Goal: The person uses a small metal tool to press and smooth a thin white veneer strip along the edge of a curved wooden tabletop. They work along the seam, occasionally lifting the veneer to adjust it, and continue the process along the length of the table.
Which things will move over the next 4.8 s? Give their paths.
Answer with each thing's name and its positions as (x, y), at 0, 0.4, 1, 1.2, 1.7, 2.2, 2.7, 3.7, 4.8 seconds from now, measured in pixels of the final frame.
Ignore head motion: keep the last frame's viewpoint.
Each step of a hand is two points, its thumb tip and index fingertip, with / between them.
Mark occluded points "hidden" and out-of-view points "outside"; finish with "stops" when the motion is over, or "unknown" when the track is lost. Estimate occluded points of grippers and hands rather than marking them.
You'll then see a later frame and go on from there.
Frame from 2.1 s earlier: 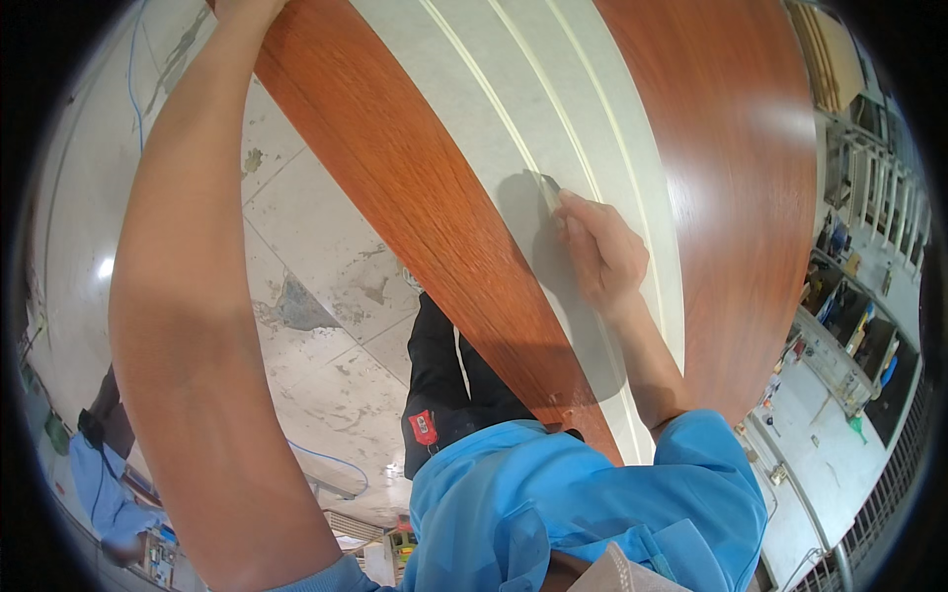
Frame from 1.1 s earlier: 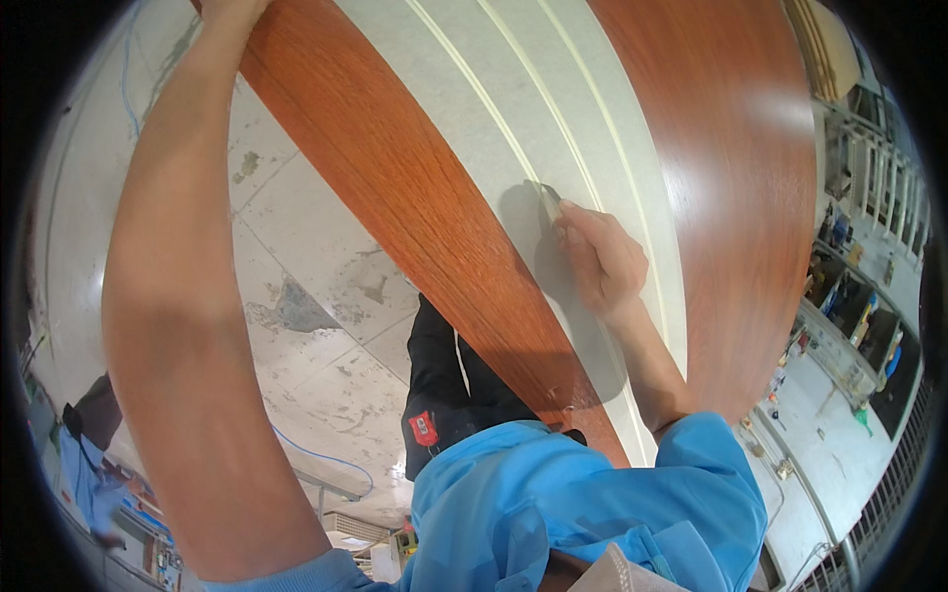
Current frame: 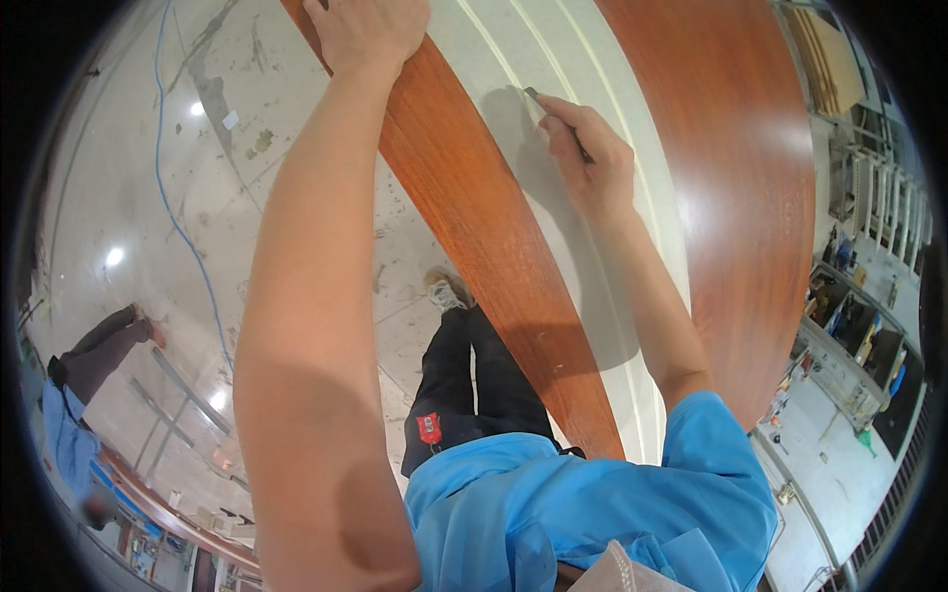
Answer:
small metal knife: (557, 120) (557, 123) (558, 125) (558, 125) (559, 130) (561, 136) (561, 140) (563, 152) (564, 168)
right hand: (554, 122)/(543, 101) (554, 123)/(544, 105) (555, 128)/(544, 106) (555, 130)/(545, 110) (555, 135)/(547, 115) (556, 140)/(548, 120) (558, 145)/(550, 125) (560, 156)/(553, 139) (563, 173)/(556, 154)

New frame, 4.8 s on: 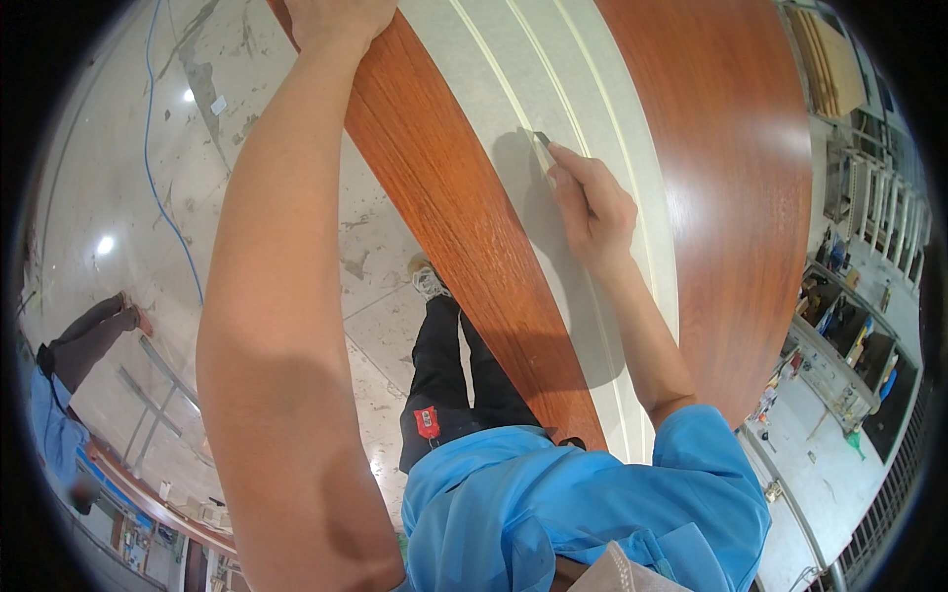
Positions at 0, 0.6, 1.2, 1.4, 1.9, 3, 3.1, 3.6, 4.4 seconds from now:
small metal knife: (561, 166) (565, 180) (568, 194) (570, 200) (572, 209) (581, 228) stops
right hand: (560, 172)/(554, 152) (563, 185)/(558, 165) (569, 199)/(562, 176) (571, 205)/(564, 183) (573, 216)/(567, 195) (579, 233)/(575, 218) (579, 231)/(575, 216) (575, 218)/(571, 204) (578, 222)/(572, 207)

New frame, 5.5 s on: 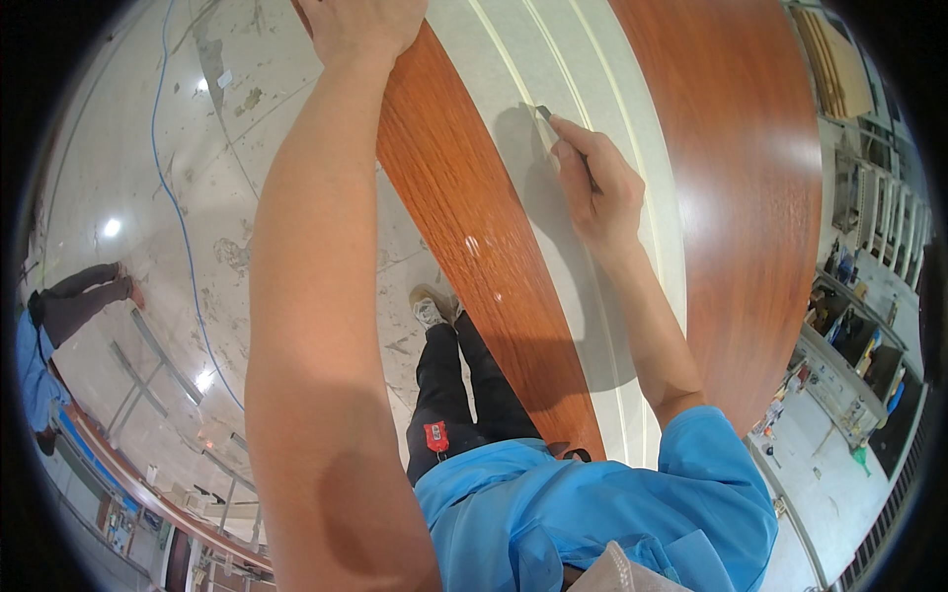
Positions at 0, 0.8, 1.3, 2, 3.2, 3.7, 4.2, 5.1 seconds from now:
small metal knife: (569, 144) (574, 158) (576, 170) (580, 182) (583, 210) (582, 207) (580, 198) (583, 193)
right hand: (563, 146)/(554, 123) (569, 160)/(562, 140) (573, 172)/(566, 153) (580, 188)/(572, 165) (585, 213)/(578, 191) (579, 213)/(574, 188) (576, 198)/(570, 178) (580, 192)/(572, 171)

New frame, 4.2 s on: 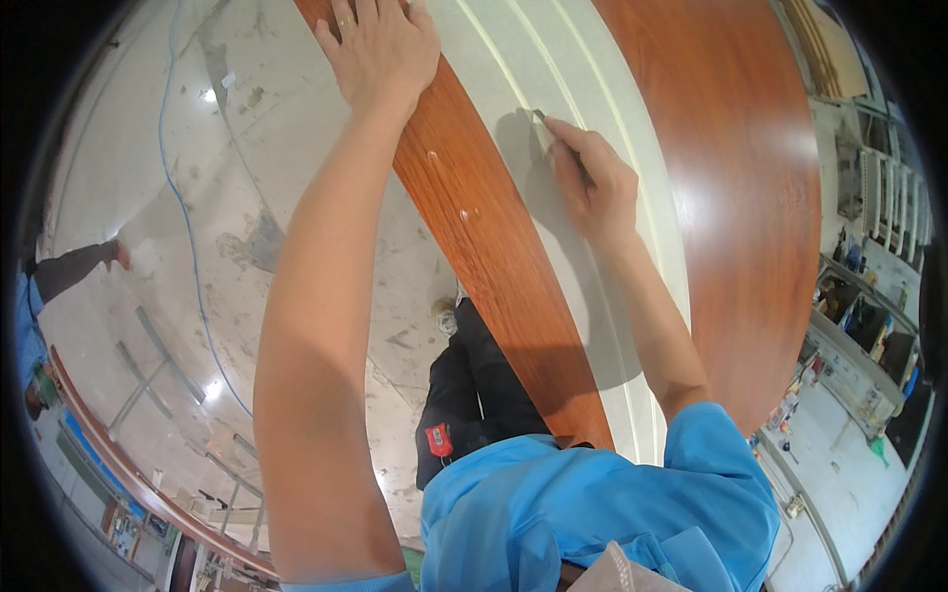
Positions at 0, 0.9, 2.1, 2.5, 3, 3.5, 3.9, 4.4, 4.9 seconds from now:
small metal knife: (563, 144) (566, 139) (571, 154) (573, 160) (576, 167) (579, 177) (580, 185) (584, 192) (586, 202)
right hand: (559, 145)/(550, 123) (563, 140)/(552, 119) (568, 154)/(559, 135) (570, 164)/(562, 143) (574, 170)/(565, 149) (576, 181)/(570, 159) (579, 189)/(572, 167) (583, 195)/(575, 175) (585, 207)/(580, 186)

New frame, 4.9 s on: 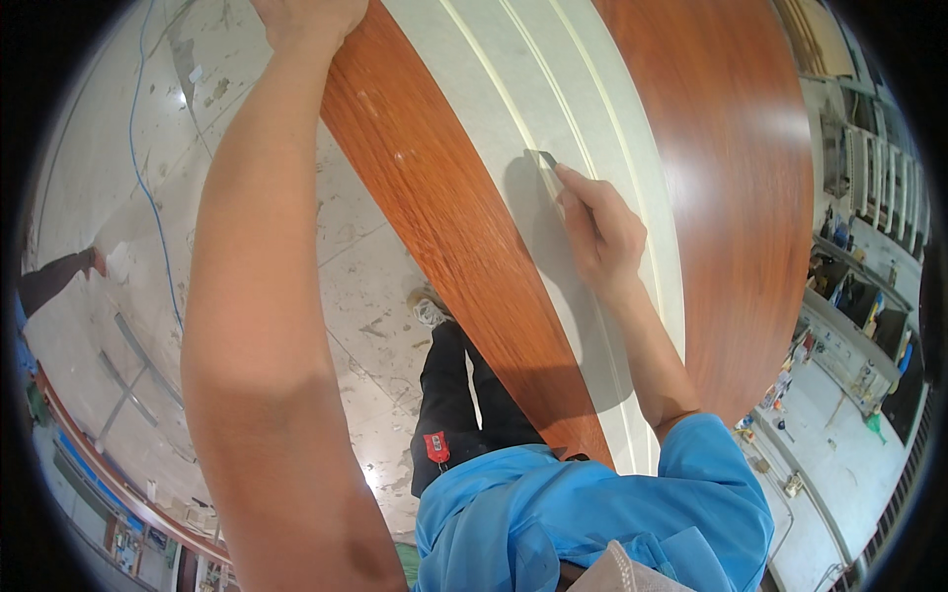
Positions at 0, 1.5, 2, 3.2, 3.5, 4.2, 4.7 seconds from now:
small metal knife: (569, 188) (580, 207) (578, 205) (582, 227) (584, 237) (589, 255) (590, 259)
left hand: outside (440, 60)/(383, 23) (436, 52)/(382, 16) (431, 53)/(379, 17) stops
right hand: (569, 194)/(561, 169) (575, 207)/(569, 191) (573, 207)/(568, 190) (579, 231)/(573, 215) (582, 238)/(576, 224) (585, 254)/(581, 240) (587, 261)/(581, 244)

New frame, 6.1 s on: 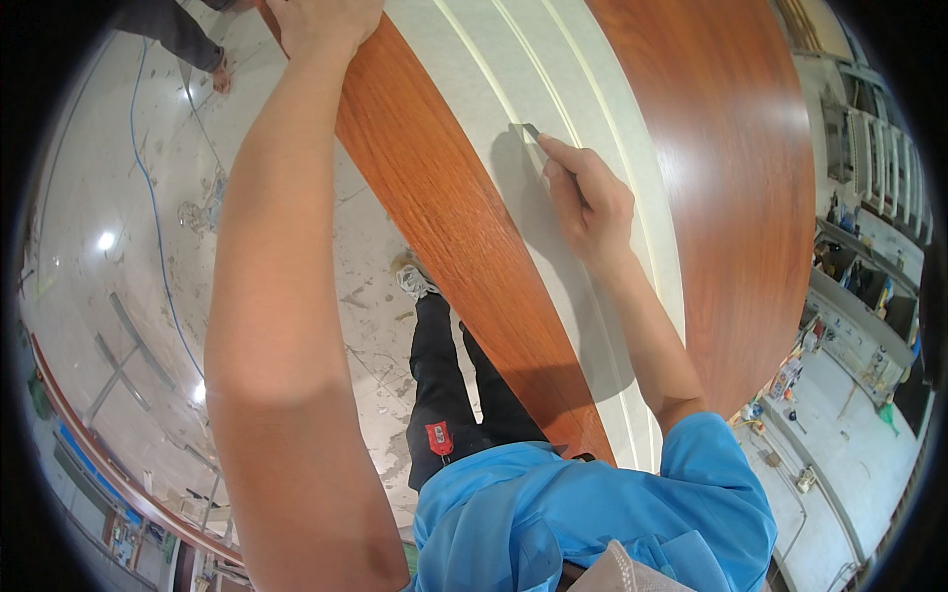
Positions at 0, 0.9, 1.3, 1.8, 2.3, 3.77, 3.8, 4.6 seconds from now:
small metal knife: (555, 160) (562, 176) (564, 188) (554, 183) (549, 181) (569, 182) (569, 182) (574, 199)
left hand: outside outside outside outside (394, 56)/(345, 30) (394, 46)/(346, 23) (394, 46)/(346, 23) unknown
right hand: (553, 161)/(544, 144) (560, 180)/(549, 157) (566, 194)/(556, 171) (561, 194)/(553, 172) (549, 190)/(548, 161) (564, 184)/(557, 167) (564, 184)/(558, 168) (570, 199)/(563, 184)

